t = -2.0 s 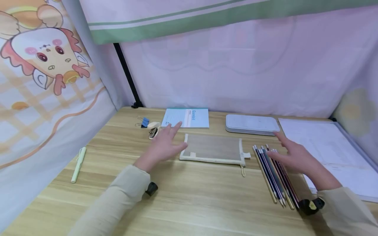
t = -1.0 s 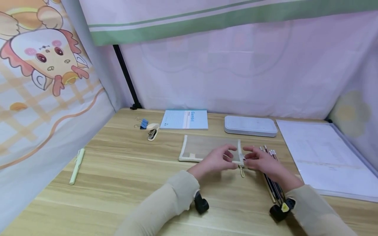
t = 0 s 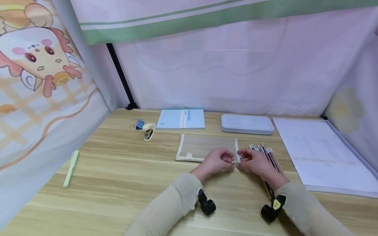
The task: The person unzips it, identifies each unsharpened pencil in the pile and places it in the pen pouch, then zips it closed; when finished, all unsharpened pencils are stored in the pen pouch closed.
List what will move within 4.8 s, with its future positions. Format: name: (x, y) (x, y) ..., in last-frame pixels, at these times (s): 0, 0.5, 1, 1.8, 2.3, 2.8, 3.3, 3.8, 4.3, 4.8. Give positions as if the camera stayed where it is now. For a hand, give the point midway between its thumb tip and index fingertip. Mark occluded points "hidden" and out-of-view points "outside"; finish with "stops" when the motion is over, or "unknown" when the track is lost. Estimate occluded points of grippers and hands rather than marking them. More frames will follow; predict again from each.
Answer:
left hand: (231, 162) (229, 162) (223, 160) (200, 157) (183, 155) (170, 156) (170, 159) (166, 162) (173, 153) (203, 149)

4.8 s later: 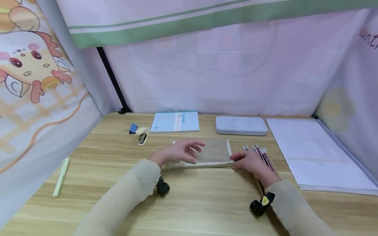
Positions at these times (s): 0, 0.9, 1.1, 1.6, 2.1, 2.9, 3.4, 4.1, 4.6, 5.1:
yellow unsharpened pencil: hidden hidden hidden (282, 178) (281, 177) (234, 151) (215, 156) hidden hidden hidden
left hand: (198, 152) (197, 160) (197, 161) (197, 161) (196, 158) (198, 157) (200, 153) stops
right hand: (228, 162) (238, 154) (254, 149) (272, 166) (270, 167) (235, 146) (214, 152) (222, 154) (264, 159) (267, 165)

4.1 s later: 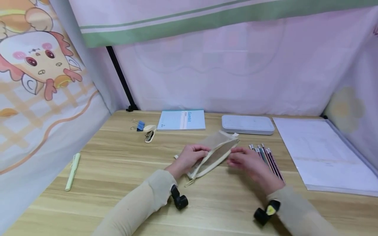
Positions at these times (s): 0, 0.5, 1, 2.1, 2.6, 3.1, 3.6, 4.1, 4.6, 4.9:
pink unsharpened pencil: (276, 166) (276, 166) (276, 166) (261, 154) (231, 155) (222, 156) (219, 158) stops
right hand: (228, 153) (271, 158) (274, 165) (259, 144) (235, 149) (221, 152) (221, 153) (255, 147) (268, 159) (269, 162)

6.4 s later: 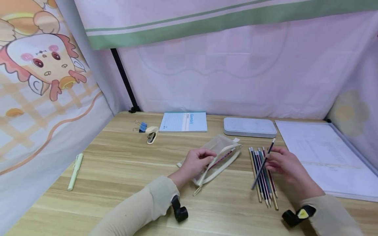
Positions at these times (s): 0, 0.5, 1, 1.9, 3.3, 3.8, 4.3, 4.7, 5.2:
dark unsharpened pencil: (263, 164) (237, 160) (229, 162) (221, 162) (221, 162) (221, 162) (221, 162) (221, 162) hidden
yellow unsharpened pencil: (269, 182) (269, 182) (269, 182) (269, 182) (269, 182) (270, 179) (259, 162) (236, 157) (227, 161)
right hand: (263, 152) (241, 155) (228, 159) (253, 160) (261, 166) (262, 165) (258, 150) (241, 151) (225, 157)

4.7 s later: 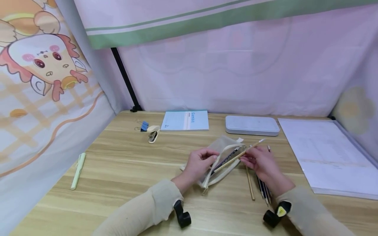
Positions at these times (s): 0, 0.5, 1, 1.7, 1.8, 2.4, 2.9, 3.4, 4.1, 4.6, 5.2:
yellow unsharpened pencil: (238, 156) (229, 160) (226, 161) hidden hidden hidden hidden hidden hidden hidden hidden
yellow unsharpened pencil: (249, 176) (249, 176) (249, 176) (249, 176) (249, 176) (247, 175) (243, 162) (230, 159) (227, 161) hidden hidden
left hand: (215, 156) (215, 155) (215, 156) (212, 155) (211, 155) (211, 154) (210, 154) (215, 155) (218, 155) (219, 155) (215, 148)
right hand: (243, 150) (227, 156) (224, 159) (240, 160) (241, 162) (241, 164) (240, 158) (226, 159) (218, 164) (215, 163) (218, 171)

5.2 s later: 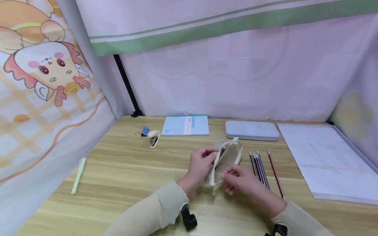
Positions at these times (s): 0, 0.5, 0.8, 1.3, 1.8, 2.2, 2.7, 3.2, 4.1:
mesh zipper pen pouch: (221, 163) (224, 161) (222, 156) (231, 156) (230, 155) (229, 156) (226, 158) (224, 157) (215, 158)
left hand: (215, 152) (218, 153) (214, 165) (218, 179) (214, 178) (207, 174) (196, 170) (191, 164) (182, 162)
right hand: (219, 175) (216, 187) (217, 179) (215, 177) (225, 169) (237, 164) (251, 158) (259, 160) (243, 169)

